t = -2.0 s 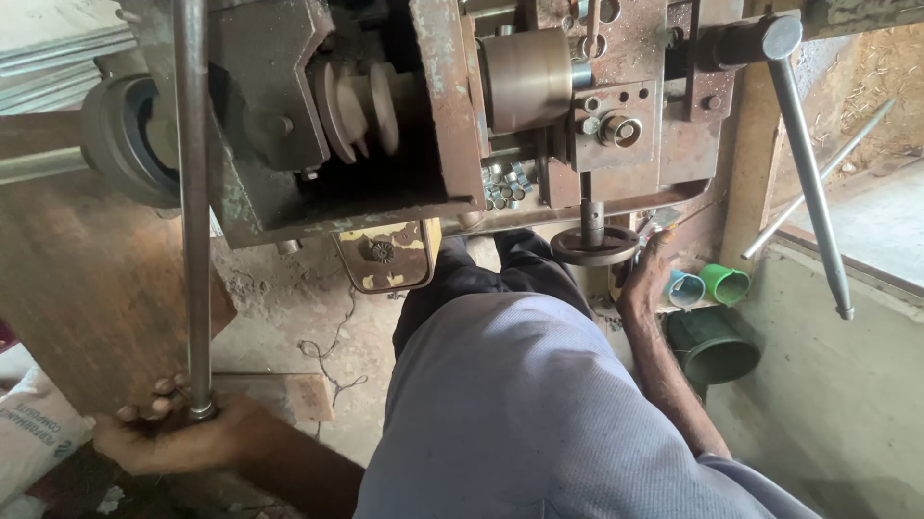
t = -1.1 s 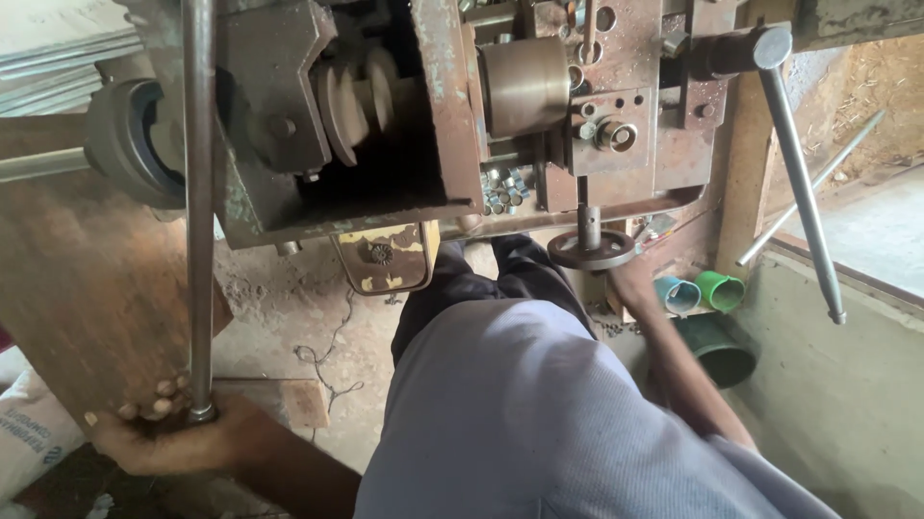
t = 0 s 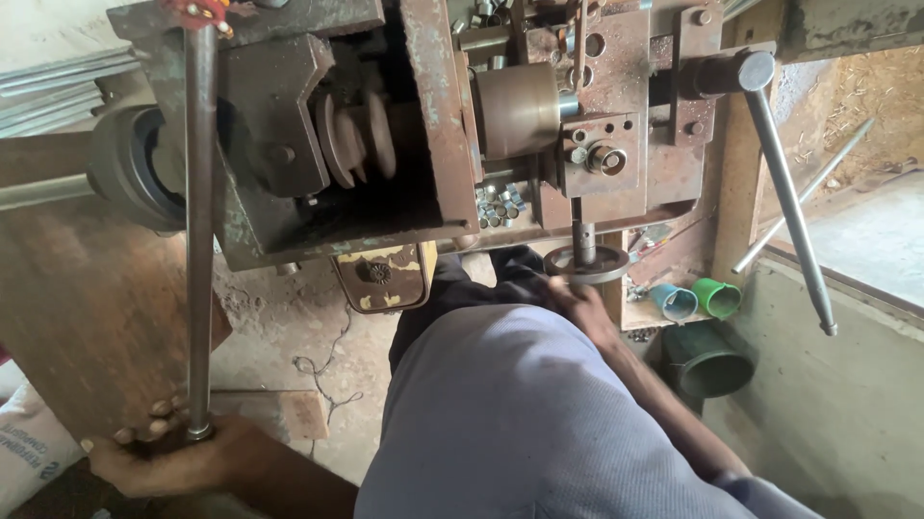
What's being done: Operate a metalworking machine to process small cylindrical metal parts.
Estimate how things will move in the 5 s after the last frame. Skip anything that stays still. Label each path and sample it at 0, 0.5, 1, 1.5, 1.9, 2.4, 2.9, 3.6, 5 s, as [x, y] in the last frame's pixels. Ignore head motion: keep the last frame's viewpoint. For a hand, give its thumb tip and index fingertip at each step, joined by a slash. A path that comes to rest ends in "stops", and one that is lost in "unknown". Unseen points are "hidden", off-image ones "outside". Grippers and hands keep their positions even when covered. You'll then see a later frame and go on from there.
left hand: [147, 416]/[96, 441] [160, 404]/[104, 437] [149, 433]/[116, 426] [174, 423]/[109, 433] [154, 415]/[106, 435] [148, 420]/[98, 435] [165, 399]/[97, 435] [151, 415]/[106, 427] [147, 414]/[96, 442]
right hand: [551, 288]/[551, 292] [661, 254]/[615, 266] [568, 274]/[563, 282] [553, 284]/[550, 288] [546, 273]/[551, 266] [562, 281]/[554, 284] [659, 254]/[614, 268] [551, 271]/[552, 272] [615, 259]/[586, 273]

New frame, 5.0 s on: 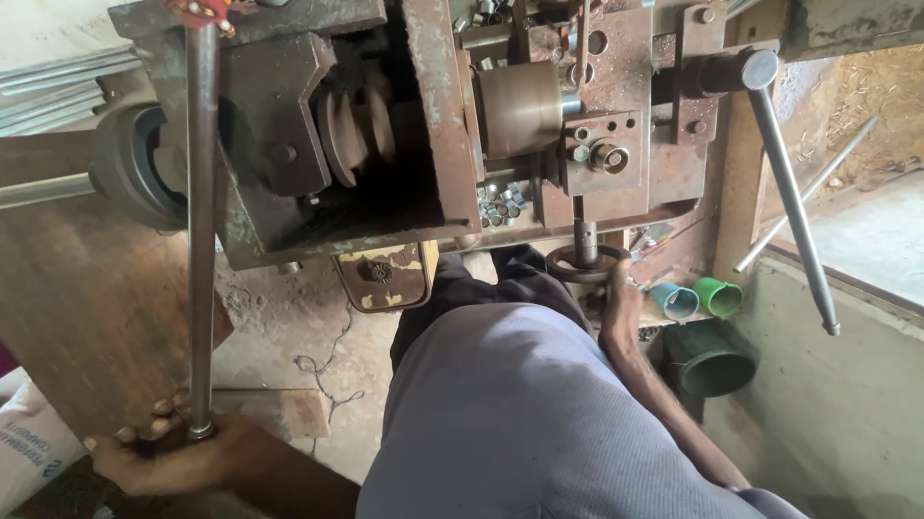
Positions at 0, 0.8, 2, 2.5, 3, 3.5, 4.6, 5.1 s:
left hand: [149, 413]/[98, 440] [152, 409]/[101, 440] [152, 406]/[98, 434] [153, 409]/[99, 438] [167, 403]/[102, 434] [125, 445]/[113, 421] [156, 409]/[101, 429] [153, 411]/[98, 433]
right hand: [617, 261]/[587, 275] [659, 251]/[615, 260] [606, 289]/[591, 286] [631, 261]/[595, 278] [660, 251]/[617, 270] [558, 273]/[557, 272] [608, 277]/[588, 263] [648, 256]/[609, 256]

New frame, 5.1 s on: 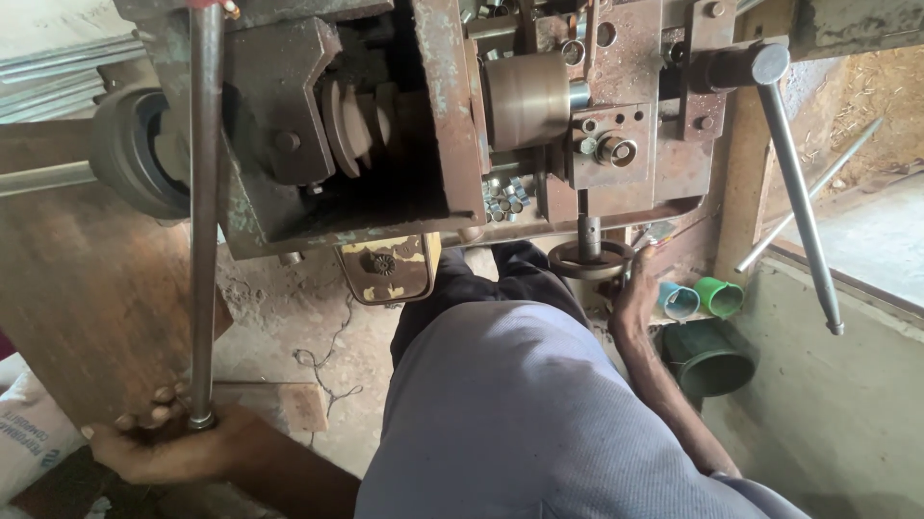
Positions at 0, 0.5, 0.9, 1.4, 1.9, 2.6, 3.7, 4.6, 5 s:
left hand: [153, 402]/[99, 424] [157, 405]/[100, 423] [157, 409]/[104, 429] [111, 435]/[133, 415] [116, 452]/[104, 407] [145, 418]/[119, 414] [141, 425]/[128, 418] [153, 417]/[116, 416] [167, 409]/[125, 419]
right hand: [654, 250]/[613, 250] [664, 242]/[621, 265] [554, 276]/[541, 270] [561, 275]/[554, 256] [610, 273]/[594, 273] [658, 250]/[617, 261] [566, 274]/[560, 265] [614, 263]/[588, 275] [665, 245]/[618, 259]

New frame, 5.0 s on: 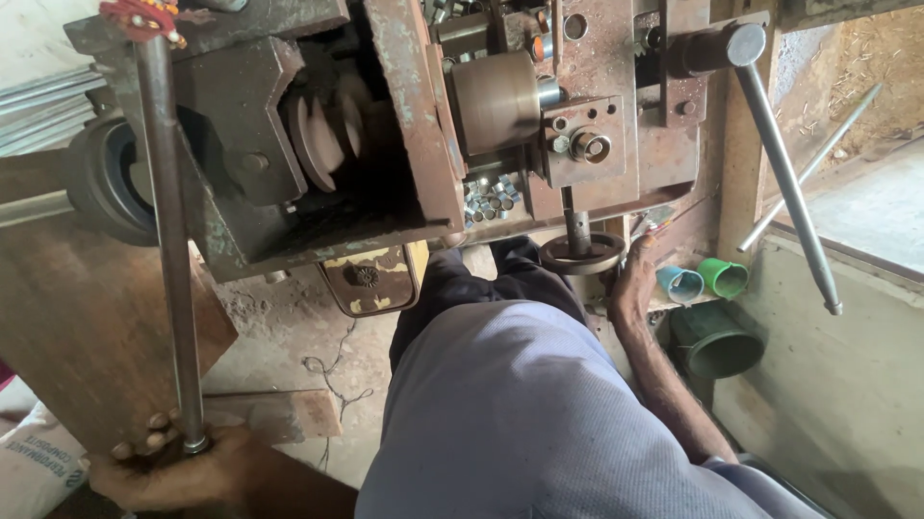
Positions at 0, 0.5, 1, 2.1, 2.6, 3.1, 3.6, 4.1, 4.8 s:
left hand: [149, 435]/[107, 447] [162, 435]/[110, 445] [154, 446]/[108, 448] [143, 427]/[99, 451] [154, 425]/[100, 445] [161, 414]/[100, 445] [182, 415]/[124, 449] [155, 432]/[95, 456] [157, 422]/[105, 450]
right hand: [652, 237]/[607, 253] [588, 257]/[571, 278] [563, 286]/[553, 281] [633, 248]/[594, 264] [653, 239]/[611, 264] [600, 264]/[591, 265] [578, 260]/[566, 253] [563, 267]/[559, 263] [654, 244]/[619, 259]

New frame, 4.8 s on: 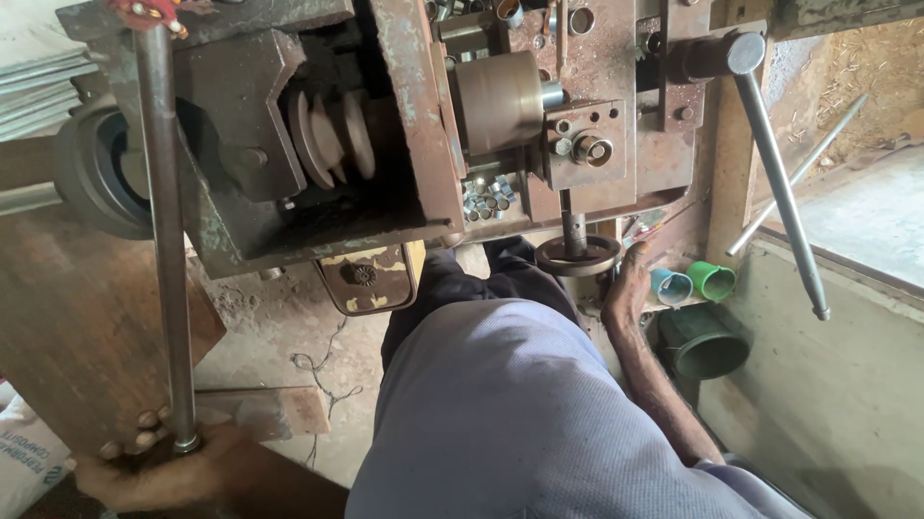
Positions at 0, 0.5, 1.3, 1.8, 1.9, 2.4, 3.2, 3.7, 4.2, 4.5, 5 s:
long steel lever with knob end: [169, 238] [174, 238] [179, 244] [183, 246] [181, 240] [200, 262] [252, 303] [266, 308] [255, 239] [266, 231] [248, 304]
round metal handwheel with crank: [576, 255] [579, 257] [574, 256] [557, 265] [557, 265] [557, 265] [557, 265] [542, 267] [547, 262] [555, 251] [548, 259]
left hand: [142, 422]/[87, 452] [163, 422]/[90, 451] [191, 412]/[128, 449] [191, 452]/[216, 433] [221, 436]/[233, 426] [294, 425]/[269, 414] [350, 430]/[298, 406] [355, 422]/[298, 401] [342, 355]/[288, 345] [346, 353]/[298, 339] [324, 414]/[264, 403]
right hand: [647, 245]/[610, 259] [566, 263]/[555, 275] [587, 287]/[571, 282] [604, 250]/[622, 253] [633, 210]/[651, 212] [565, 68]/[578, 40] [682, 201]/[674, 197] [528, 342]/[520, 331] [538, 358]/[526, 358] [580, 358]/[567, 347] [590, 326]/[587, 319]

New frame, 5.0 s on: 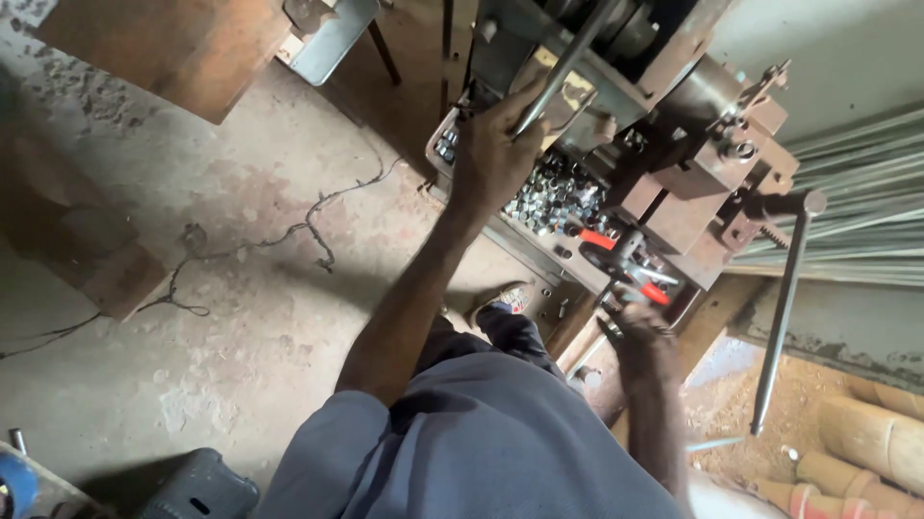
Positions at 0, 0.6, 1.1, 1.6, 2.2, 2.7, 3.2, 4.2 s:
long steel lever with knob end: [580, 40] [564, 27] [582, 17] [581, 32] [594, 37] [603, 7] [616, 21] [616, 21]
round metal handwheel with crank: [615, 271] [588, 274] stops
short shiny metal ring: hidden hidden [609, 166] hidden hidden [667, 238] [720, 205] [731, 247]
left hand: [544, 124]/[540, 73] [506, 133]/[498, 100] [515, 131]/[508, 102] [510, 140]/[502, 114] [508, 144]/[504, 126] [501, 116]/[506, 105] [578, 188]/[581, 188] [719, 265]/[732, 247]
right hand: [630, 312]/[630, 307] [827, 157]/[830, 148] [616, 180]/[614, 173] [639, 231]/[636, 220] [647, 253]/[640, 252] [675, 237]/[652, 231] [739, 209]/[712, 208] [732, 259]/[715, 258]

